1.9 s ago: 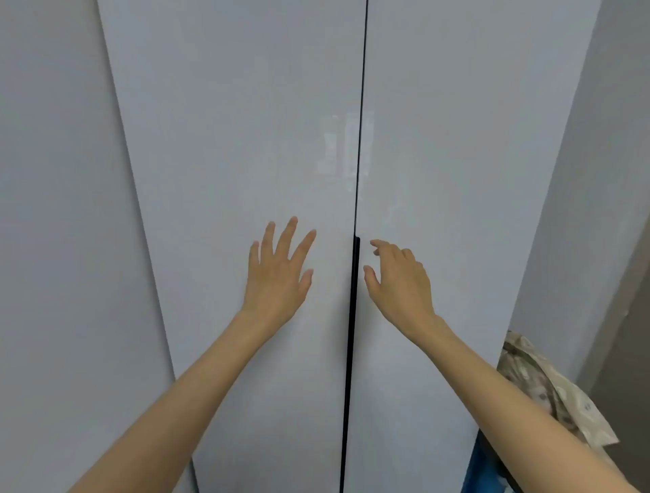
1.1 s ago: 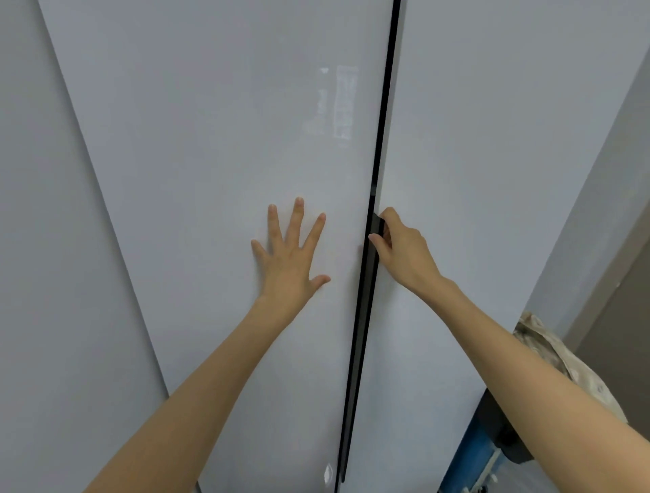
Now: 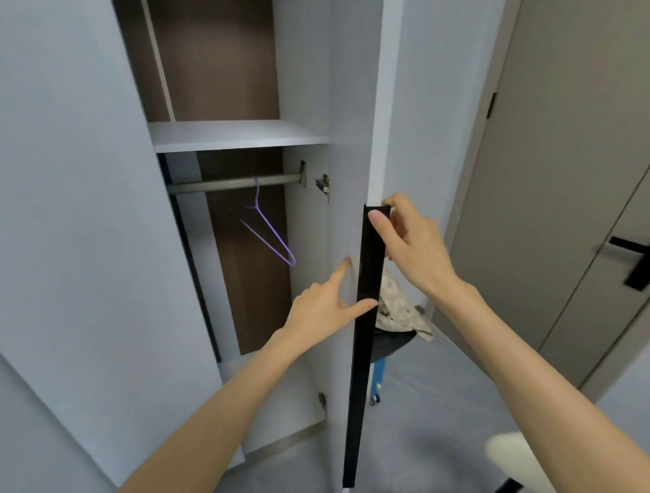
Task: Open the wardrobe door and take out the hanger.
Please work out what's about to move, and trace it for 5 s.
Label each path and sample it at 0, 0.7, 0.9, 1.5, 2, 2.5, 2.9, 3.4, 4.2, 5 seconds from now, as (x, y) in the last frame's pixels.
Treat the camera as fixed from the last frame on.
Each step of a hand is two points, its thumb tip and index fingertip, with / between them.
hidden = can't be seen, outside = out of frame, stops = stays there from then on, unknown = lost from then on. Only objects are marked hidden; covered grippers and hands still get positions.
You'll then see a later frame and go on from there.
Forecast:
white wardrobe door with black handle: (353, 244) (371, 243) stops
plain white wardrobe door: (96, 244) (96, 244) (96, 244) (96, 244) (53, 215) (68, 255) (15, 286) outside outside outside
left hand: (375, 299)/(347, 253) (371, 278)/(363, 244) (300, 270)/(281, 237) (162, 245)/(107, 212) (172, 250)/(110, 217) (172, 274)/(97, 245) (111, 333)/(39, 304) outside outside (77, 285)/(62, 266)
right hand: (372, 210)/(379, 219) (459, 214)/(452, 214) (370, 225)/(369, 226) (166, 204)/(176, 184) (150, 195)/(163, 182) (121, 228)/(137, 213) (28, 261)/(57, 253) outside outside (127, 263)/(126, 256)

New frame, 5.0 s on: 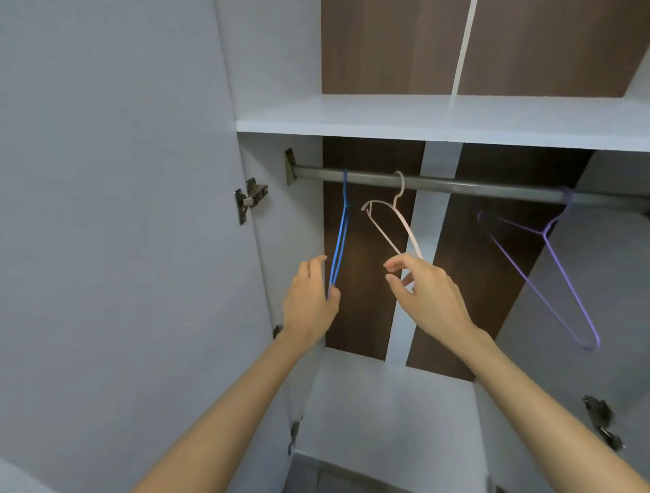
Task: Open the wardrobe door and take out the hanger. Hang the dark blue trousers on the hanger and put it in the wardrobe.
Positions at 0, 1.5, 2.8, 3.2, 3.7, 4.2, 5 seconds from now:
blue hanger: (339, 249) (328, 238) hidden hidden hidden hidden hidden
left hand: (330, 283)/(323, 255) (325, 256)/(325, 252) outside unknown
right hand: (386, 278)/(385, 269) (329, 222)/(330, 213) unknown

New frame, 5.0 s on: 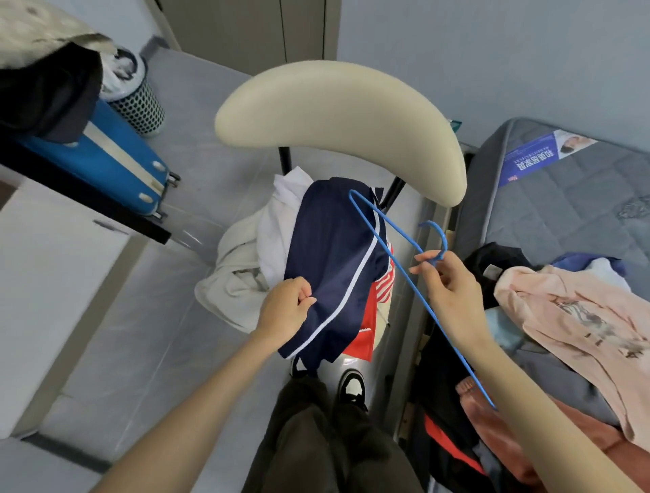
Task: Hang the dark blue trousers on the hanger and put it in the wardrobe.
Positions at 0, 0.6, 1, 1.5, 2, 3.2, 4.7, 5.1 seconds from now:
blue hanger: (414, 274) (410, 274) (436, 270) (410, 269) (410, 282) (366, 269) hidden hidden
dark blue trousers with white stripes: (330, 266) (322, 273) (327, 267) (325, 269) (318, 278) (286, 300) outside outside
left hand: (310, 296)/(306, 299) (315, 279)/(306, 256) (349, 255)/(338, 250) (270, 296)/(267, 306) (310, 278)/(303, 256) (262, 247)/(284, 226) unknown
right hand: (425, 263)/(415, 262) (428, 255)/(418, 256) (438, 257)/(431, 255) (415, 257)/(409, 253) (426, 256)/(415, 252) (319, 296)/(336, 251) unknown

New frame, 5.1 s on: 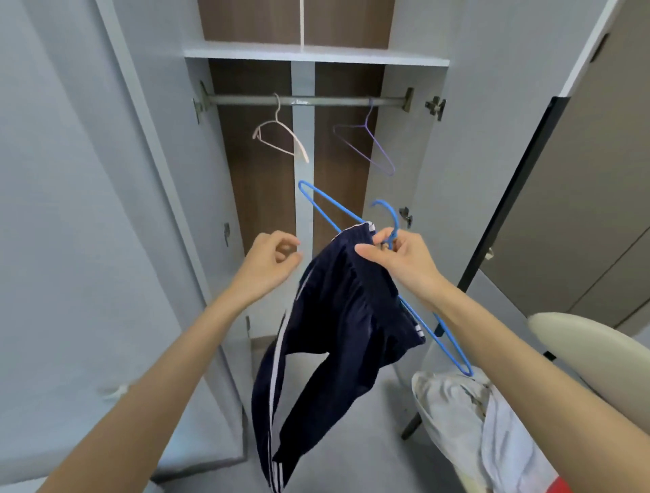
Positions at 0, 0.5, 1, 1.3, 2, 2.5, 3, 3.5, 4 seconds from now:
blue hanger: (386, 264) (377, 278) (416, 292) (440, 296) (439, 298) (430, 304) (428, 302) (432, 292) (424, 251)
dark blue trousers with white stripes: (335, 325) (350, 359) (355, 368) (324, 361) (324, 353) (341, 343) (338, 356) (326, 360) (325, 344)
left hand: (297, 253)/(302, 249) (342, 265)/(361, 263) (331, 271)/(329, 269) (321, 267)/(317, 263) (310, 269)/(311, 271) (344, 265)/(346, 266) (349, 262)/(352, 266) (372, 277)/(360, 275) (359, 246)/(352, 256)
right hand: (358, 246)/(376, 252) (348, 283)/(366, 285) (410, 255)/(406, 254) (437, 267)/(427, 279) (431, 272)/(430, 292) (413, 276)/(412, 291) (400, 283)/(401, 297) (411, 263)/(410, 271) (366, 348)/(367, 300)

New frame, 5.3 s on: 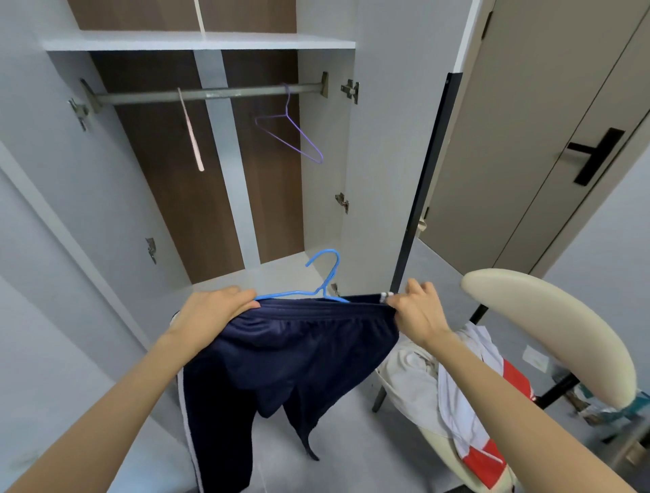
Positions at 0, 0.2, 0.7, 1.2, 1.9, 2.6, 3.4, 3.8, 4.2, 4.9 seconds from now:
blue hanger: (325, 292) (319, 276) (328, 279) (332, 271) (341, 228) (292, 154) (256, 105) (251, 111) (252, 115) (250, 119)
dark blue trousers with white stripes: (284, 361) (280, 353) (305, 352) (333, 363) (334, 323) (311, 254) (275, 190) (267, 192) (268, 197) (302, 257)
left hand: (256, 299)/(246, 301) (252, 281)/(243, 291) (250, 266)/(263, 279) (299, 280)/(294, 291) (304, 227)/(310, 236) (244, 156)/(244, 136) (201, 137)/(185, 120) (202, 144)/(190, 125) (205, 145)/(195, 129) (244, 155)/(243, 144)
right hand: (410, 318)/(398, 320) (376, 299)/(363, 299) (328, 289)/(327, 298) (335, 278)/(345, 296) (375, 248)/(375, 261) (313, 170)/(308, 178) (264, 114)/(258, 118) (255, 118)/(250, 122) (256, 126)/(255, 124) (286, 163)/(281, 160)

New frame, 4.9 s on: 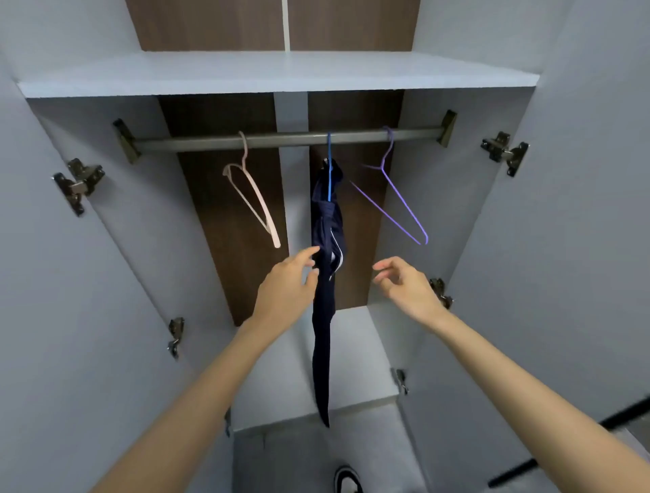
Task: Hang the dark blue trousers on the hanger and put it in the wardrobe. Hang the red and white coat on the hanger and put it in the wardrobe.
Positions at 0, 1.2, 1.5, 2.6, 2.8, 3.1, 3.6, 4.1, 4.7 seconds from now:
left hand: (314, 266)/(317, 243) outside outside outside outside outside outside unknown
right hand: (380, 278)/(373, 271) outside outside outside unknown

